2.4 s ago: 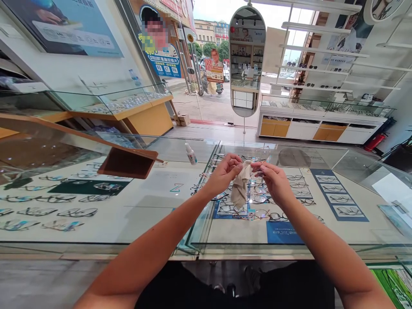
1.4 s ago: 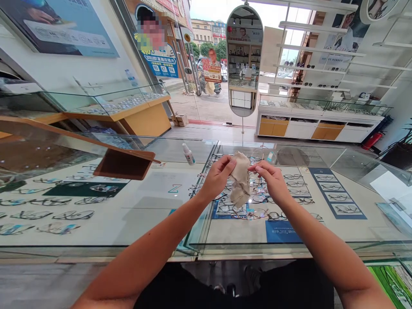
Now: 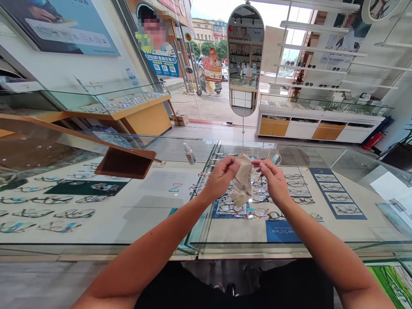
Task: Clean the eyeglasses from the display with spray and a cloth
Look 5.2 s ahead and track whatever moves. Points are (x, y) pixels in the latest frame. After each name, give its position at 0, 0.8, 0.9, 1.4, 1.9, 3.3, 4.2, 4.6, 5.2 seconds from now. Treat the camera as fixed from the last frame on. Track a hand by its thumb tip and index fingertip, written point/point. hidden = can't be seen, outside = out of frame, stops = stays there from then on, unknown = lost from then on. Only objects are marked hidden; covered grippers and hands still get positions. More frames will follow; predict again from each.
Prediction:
beige cleaning cloth: (241, 180) (243, 181) (243, 185) (245, 187) (246, 181) (255, 138) (252, 133) (253, 136) (258, 137)
thin metal-framed eyeglasses: (255, 167) (255, 167) (255, 167) (255, 172) (255, 175) (258, 128) (258, 132) (258, 132) (263, 124)
left hand: (243, 161)/(238, 169) (243, 163)/(241, 170) (241, 162)/(243, 171) (251, 172)/(247, 170) (251, 172)/(253, 176) (262, 120)/(261, 133) (274, 131)/(263, 130) (260, 116)/(252, 139) (273, 142)/(264, 135)
right hand: (258, 162)/(250, 167) (256, 163)/(248, 166) (255, 163)/(247, 168) (252, 169)/(242, 172) (254, 168)/(243, 166) (261, 113)/(251, 118) (264, 111)/(245, 114) (259, 114)/(244, 113) (264, 112)/(253, 114)

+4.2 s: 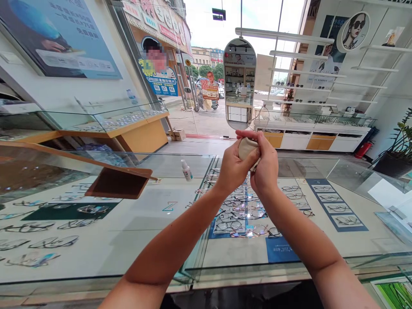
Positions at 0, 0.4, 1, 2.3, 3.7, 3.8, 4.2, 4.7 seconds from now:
beige cleaning cloth: (248, 150) (249, 153) (254, 153) (248, 154) (236, 154) (232, 152) (238, 149) (237, 156)
thin metal-framed eyeglasses: (253, 149) (253, 149) (258, 141) (254, 141) (243, 159) (239, 161) (248, 158) (245, 163)
left hand: (268, 148)/(258, 147) (254, 135)/(248, 155) (268, 158)/(259, 151) (254, 134)/(247, 155) (238, 124)/(232, 139) (226, 117)/(225, 142) (246, 147)/(237, 138) (236, 124)/(228, 141)
right hand: (258, 130)/(241, 133) (253, 133)/(240, 133) (258, 131)/(248, 133) (254, 130)/(239, 131) (233, 152)/(231, 165) (233, 152)/(229, 164) (244, 143)/(242, 159) (238, 148)/(235, 166)

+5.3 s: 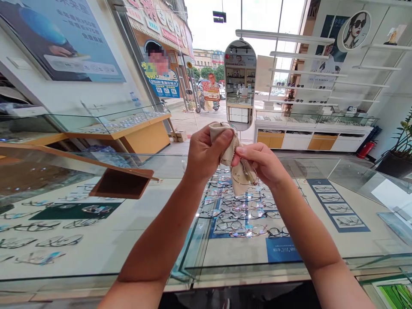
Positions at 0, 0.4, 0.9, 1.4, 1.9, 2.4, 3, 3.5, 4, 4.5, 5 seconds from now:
beige cleaning cloth: (234, 154) (233, 146) (228, 148) (231, 149) (231, 154) (237, 145) (233, 134) (243, 148) (244, 152) (220, 134) (207, 163)
thin metal-framed eyeglasses: (243, 161) (244, 158) (236, 161) (241, 160) (237, 163) (247, 153) (250, 144) (259, 125) (254, 135) (266, 136) (255, 147)
left hand: (235, 129)/(227, 140) (236, 143)/(232, 137) (238, 136)/(226, 139) (224, 122)/(224, 141) (234, 125)/(227, 139) (219, 120)/(229, 122) (213, 114)/(220, 113) (246, 133)/(246, 146) (250, 135)/(248, 144) (218, 123)/(219, 122) (220, 124)/(212, 131)
right hand: (236, 147)/(234, 164) (243, 142)/(241, 161) (234, 148)/(228, 166) (236, 149)/(231, 164) (231, 153)/(226, 165) (248, 138)/(246, 150) (253, 127)/(249, 134) (250, 128)/(243, 133) (249, 128)/(241, 130) (272, 119)/(263, 133) (259, 138)/(262, 157)

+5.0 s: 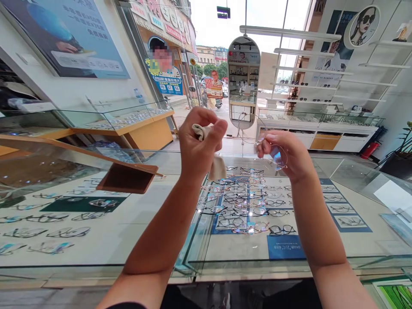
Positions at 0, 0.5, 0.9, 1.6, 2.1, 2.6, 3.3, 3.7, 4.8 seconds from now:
beige cleaning cloth: (212, 159) (220, 143) (208, 140) (188, 131) (192, 134) (192, 136) (199, 138) (200, 138) (210, 138)
thin metal-framed eyeglasses: (261, 144) (257, 144) (255, 134) (242, 117) (244, 125) (249, 129) (249, 130) stops
left hand: (227, 121)/(218, 128) (259, 155)/(247, 117) (247, 145)/(226, 111) (230, 127)/(204, 108) (238, 137)/(205, 113) (243, 145)/(220, 119) (241, 145)/(223, 118) (242, 144)/(226, 119) (245, 144)/(228, 121)
right hand: (265, 136)/(267, 154) (262, 142)/(261, 162) (295, 110)/(283, 114) (310, 109)/(309, 143) (263, 143)/(273, 121) (267, 143)/(277, 124) (268, 144)/(275, 124) (269, 143)/(277, 123) (267, 143)/(272, 126)

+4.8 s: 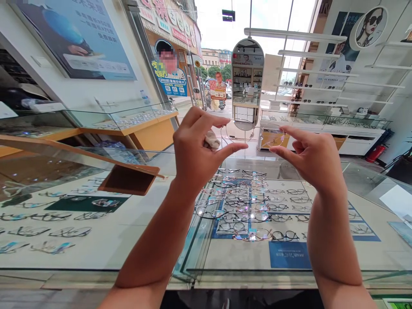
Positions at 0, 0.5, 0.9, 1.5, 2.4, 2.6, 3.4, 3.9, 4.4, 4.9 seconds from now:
thin metal-framed eyeglasses: (256, 135) (256, 133) (256, 134) (254, 130) (256, 135) (255, 135) (247, 134) (248, 136) (249, 137) (252, 136)
left hand: (248, 148)/(231, 123) (246, 144)/(231, 124) (246, 144)/(232, 124) (242, 142)/(232, 120) (245, 147)/(233, 122) (244, 146)/(233, 124) (237, 144)/(230, 123) (236, 143)/(230, 125) (239, 150)/(230, 125) (243, 148)/(231, 125)
right hand: (271, 147)/(277, 129) (270, 146)/(278, 128) (270, 144)/(278, 127) (271, 142)/(277, 124) (271, 146)/(276, 129) (270, 145)/(275, 130) (263, 144)/(272, 128) (262, 145)/(272, 132) (263, 148)/(271, 135) (266, 147)/(270, 133)

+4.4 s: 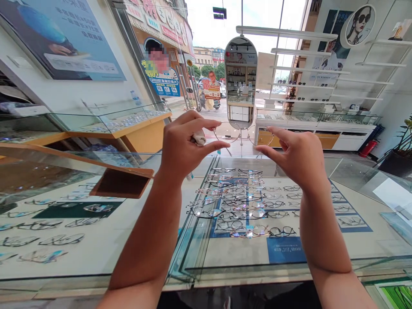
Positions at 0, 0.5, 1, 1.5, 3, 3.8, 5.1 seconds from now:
beige cleaning cloth: (199, 137) (206, 142) (201, 134) (207, 154) (193, 142) (195, 142) (217, 197)
thin metal-framed eyeglasses: (242, 136) (245, 135) (240, 125) (246, 124) (236, 116) (236, 116) (246, 125)
left hand: (232, 149)/(222, 124) (236, 147)/(224, 125) (229, 133)/(219, 111) (232, 132)/(220, 112) (223, 127)/(191, 107) (229, 129)/(196, 106) (246, 128)/(254, 138)
right hand: (257, 146)/(264, 133) (260, 145)/(263, 131) (254, 135)/(264, 118) (254, 134)/(268, 118) (271, 122)/(271, 110) (280, 120)/(264, 106) (246, 147)/(240, 122)

